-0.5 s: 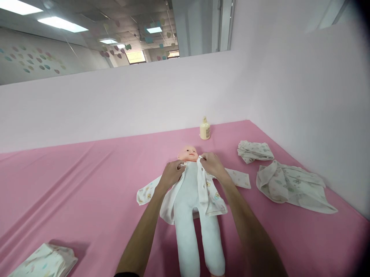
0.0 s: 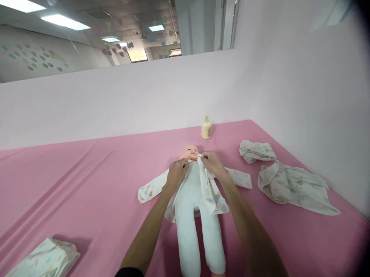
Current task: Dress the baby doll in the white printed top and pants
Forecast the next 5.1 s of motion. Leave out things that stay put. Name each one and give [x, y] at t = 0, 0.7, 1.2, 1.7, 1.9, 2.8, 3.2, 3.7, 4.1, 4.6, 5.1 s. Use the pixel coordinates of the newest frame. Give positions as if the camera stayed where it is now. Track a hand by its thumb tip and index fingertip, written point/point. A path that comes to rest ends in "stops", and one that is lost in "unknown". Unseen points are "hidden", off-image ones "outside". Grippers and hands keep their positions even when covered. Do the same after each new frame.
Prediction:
white printed baby top: [204, 185] [201, 184] [201, 184] [200, 185] [199, 185] [198, 185] [197, 185] [194, 188] [199, 185] [203, 183] [200, 182]
left hand: [189, 162]/[189, 167] [191, 162]/[190, 170] [187, 162]/[188, 168] [187, 162]/[188, 169] [189, 162]/[188, 168] [187, 160]/[186, 166] [188, 159]/[187, 165] [181, 175]/[177, 179] [176, 167]/[178, 170] [180, 167]/[184, 167] [191, 168]/[195, 171]
right hand: [203, 159]/[205, 163] [194, 161]/[195, 166] [192, 162]/[191, 167] [191, 163]/[187, 170] [192, 164]/[185, 169] [194, 165]/[184, 160] [195, 167]/[185, 159] [189, 173]/[192, 169] unknown

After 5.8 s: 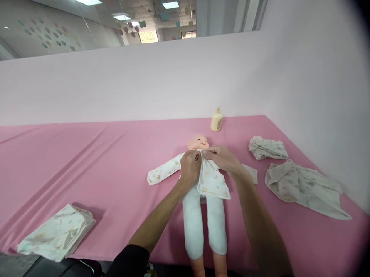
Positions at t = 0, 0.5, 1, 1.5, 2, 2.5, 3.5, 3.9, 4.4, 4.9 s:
white printed baby top: [205, 172] [205, 172] [202, 171] [202, 172] [201, 173] [201, 173] [201, 165] stops
left hand: [198, 156]/[200, 161] [199, 154]/[200, 158] [201, 154]/[200, 156] [200, 150]/[200, 152] [203, 151]/[203, 154] [202, 152]/[202, 155] [192, 172]/[193, 170] [193, 175]/[196, 172] [202, 179]/[206, 176] [200, 182]/[207, 173]
right hand: [205, 154]/[213, 160] [203, 153]/[203, 158] [199, 150]/[197, 153] [199, 150]/[197, 153] [198, 152]/[197, 153] [202, 157]/[198, 160] [217, 180]/[214, 185] [217, 180]/[213, 185] [210, 177]/[203, 177] [208, 182]/[203, 171]

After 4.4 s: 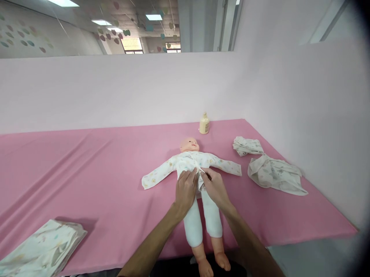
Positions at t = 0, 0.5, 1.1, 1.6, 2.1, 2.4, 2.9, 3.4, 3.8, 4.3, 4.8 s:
white printed baby top: [194, 163] [194, 163] [194, 165] [193, 165] [193, 165] [194, 165] [194, 166] [194, 170] [194, 172] stops
left hand: [195, 176]/[198, 172] [194, 178]/[199, 169] [195, 175]/[198, 182] [191, 171]/[195, 178] [193, 171]/[194, 180] [193, 170]/[194, 178] [194, 172]/[196, 178] [186, 188]/[185, 193] [193, 201]/[196, 204] [180, 206]/[179, 189] [174, 200]/[176, 185]
right hand: [203, 172]/[196, 173] [201, 176]/[196, 168] [199, 182]/[193, 170] [199, 182]/[192, 171] [200, 184]/[195, 169] [201, 185]/[194, 171] [200, 186]/[196, 171] [204, 190]/[202, 178] [207, 198]/[199, 193] [222, 196]/[219, 187] [215, 197]/[211, 194]

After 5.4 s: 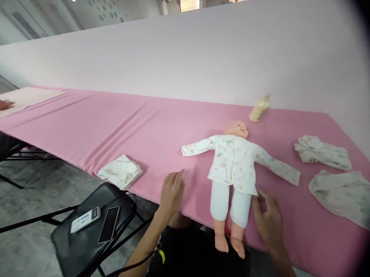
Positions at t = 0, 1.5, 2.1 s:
white printed baby pants: [121, 172] [190, 244] outside
left hand: [179, 181]/[183, 171] [177, 222]/[178, 217] outside/[229, 273]
right hand: [254, 197]/[255, 191] [209, 270]/[212, 269] outside

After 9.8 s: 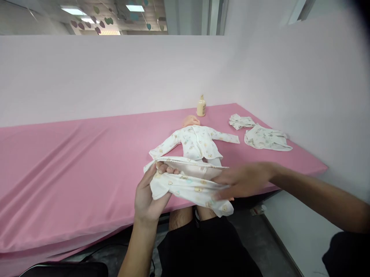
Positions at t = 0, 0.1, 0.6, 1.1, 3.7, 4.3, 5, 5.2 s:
white printed baby pants: [191, 183] [192, 186] [213, 217] [212, 217] [219, 216] [213, 210] [209, 210] [208, 208]
left hand: [162, 164]/[160, 168] [157, 167]/[155, 170] [190, 198]/[194, 197] [189, 206]/[194, 197] [198, 181]/[206, 171] [196, 178]/[205, 170] [200, 181]/[203, 174] [201, 180]/[205, 177]
right hand: [222, 206]/[229, 207] [225, 210]/[231, 209] [233, 214]/[233, 220] [202, 174]/[207, 169] unknown

